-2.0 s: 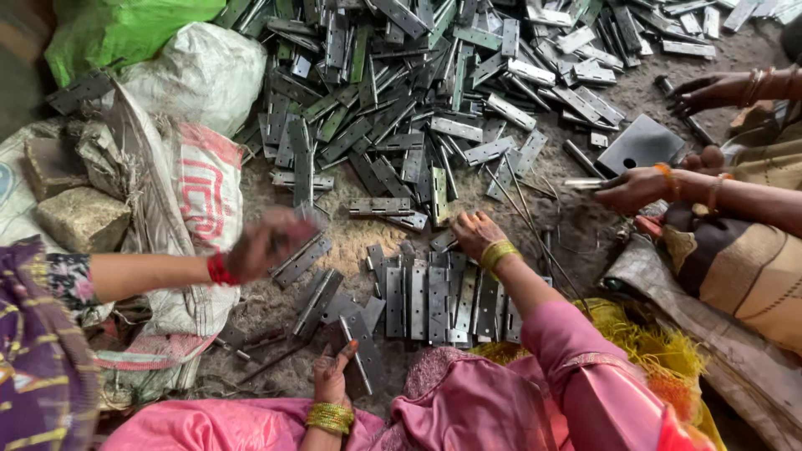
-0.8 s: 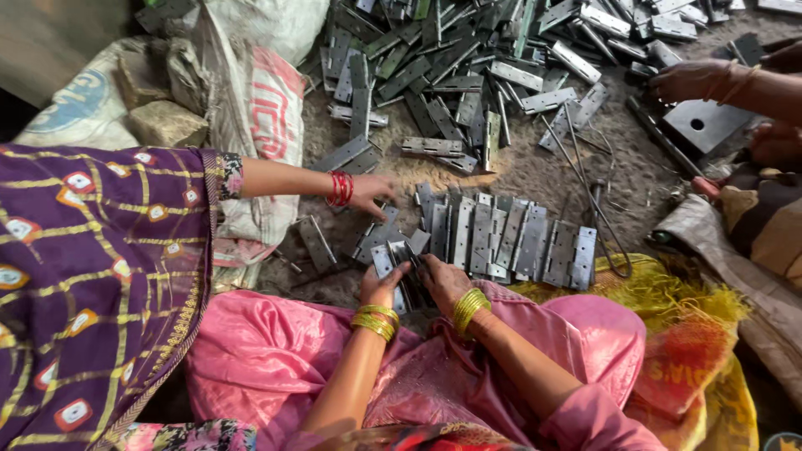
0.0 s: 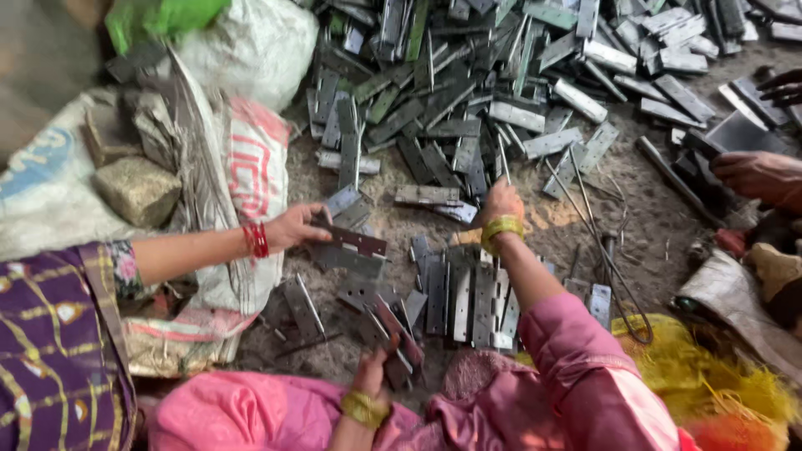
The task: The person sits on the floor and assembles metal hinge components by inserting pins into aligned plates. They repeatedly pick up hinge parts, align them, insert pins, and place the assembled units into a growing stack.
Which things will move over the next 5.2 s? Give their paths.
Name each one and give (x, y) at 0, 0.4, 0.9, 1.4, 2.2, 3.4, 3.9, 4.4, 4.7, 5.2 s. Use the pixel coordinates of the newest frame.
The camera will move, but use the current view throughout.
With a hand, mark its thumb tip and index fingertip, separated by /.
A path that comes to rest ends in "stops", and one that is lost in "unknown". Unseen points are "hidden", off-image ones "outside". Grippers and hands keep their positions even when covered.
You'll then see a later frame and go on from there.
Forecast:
open steel hinge with pin: (390, 345) (360, 327) (377, 336) (357, 325) (367, 329) (380, 335) (394, 339) (375, 334) (383, 329) (366, 323)
folded grey steel hinge: (397, 330) (383, 319) hidden hidden hidden hidden hidden hidden hidden hidden
greenish steel hinge: (501, 160) (447, 228) (409, 334) (401, 313) (404, 338) (394, 334) (411, 338) hidden hidden hidden
folded steel hinge with holes: (426, 195) (426, 195) (426, 195) (426, 195) (426, 195) (426, 195) (438, 196) (413, 270) (408, 335) (399, 312)
left hand: (381, 341)/(395, 335) (377, 331)/(379, 332) (386, 331)/(385, 332) (376, 328)/(373, 328) (382, 330)/(384, 330) (376, 327)/(378, 315) (323, 300)/(343, 282) (368, 333)/(364, 330) (382, 330)/(379, 334) (379, 329)/(377, 327)
right hand: (493, 202)/(501, 186) (444, 275)/(454, 244) (422, 342)/(422, 316) (409, 342)/(412, 306) (418, 353)/(417, 328) (498, 221)/(503, 214) (438, 196)/(440, 184) (407, 295)/(411, 269) (421, 333)/(415, 316) (405, 325)/(418, 313)

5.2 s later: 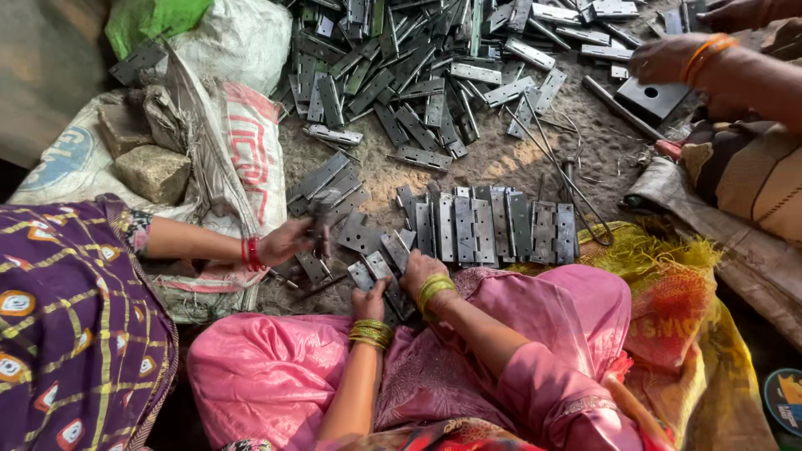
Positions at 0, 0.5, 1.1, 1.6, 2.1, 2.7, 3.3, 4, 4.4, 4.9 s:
open steel hinge with pin: (373, 278) (368, 280) (371, 274) (370, 269) (385, 278) (387, 288) (379, 234) (389, 250) (383, 242) (385, 234)
folded steel hinge with holes: (399, 251) (394, 262) (398, 270) (398, 262) (394, 261) (402, 279) hidden hidden hidden hidden
long steel bolt used as a hammer: (568, 183) (568, 183) (568, 183) (568, 183) (568, 183) (568, 183) (575, 212) (391, 243) (390, 230) (449, 191)
left hand: (385, 280)/(384, 281) (379, 281)/(381, 284) (389, 271)/(389, 272) (385, 271)/(385, 271) (375, 262)/(389, 263) (391, 278)/(391, 276) (399, 238)/(379, 221) (403, 243)/(389, 227) (399, 236)/(388, 223) (398, 236)/(385, 229)
right hand: (408, 271)/(418, 259) (408, 276)/(412, 271) (412, 283)/(417, 283) (411, 271)/(417, 278) (419, 262)/(417, 259) (574, 233)/(580, 231) (615, 238)/(604, 240) (427, 246)/(431, 254) (426, 242)/(431, 245) (448, 207)/(448, 212)

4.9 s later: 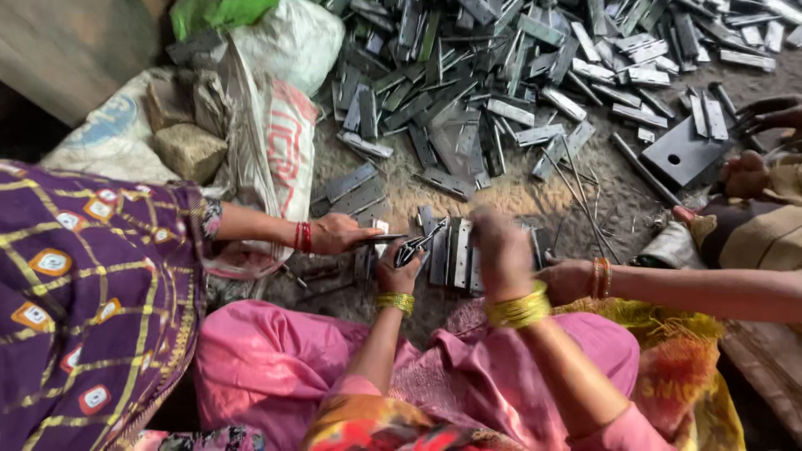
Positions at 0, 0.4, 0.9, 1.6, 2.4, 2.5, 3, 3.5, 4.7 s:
open steel hinge with pin: (407, 253) (407, 261) (412, 265) (407, 256) (439, 242) (453, 231) (438, 249) hidden hidden
long steel bolt used as a hammer: (486, 223) (479, 248) (499, 267) (402, 262) (494, 198) (529, 180) (499, 200) (481, 234) (414, 253)
left hand: (420, 258)/(409, 249) (417, 261)/(412, 252) (417, 269)/(411, 255) (418, 260)/(409, 252) (442, 244)/(441, 241) (462, 241)/(448, 240) (414, 270)/(419, 273) (414, 263)/(406, 252) (411, 272)/(404, 265)
right hand: (484, 237)/(481, 242) (474, 256)/(472, 263) (510, 268)/(496, 270) (437, 283)/(443, 289) (481, 234)/(480, 234) (510, 223)/(509, 221) (473, 238)/(471, 238) (471, 260)/(465, 267) (445, 273)/(450, 276)

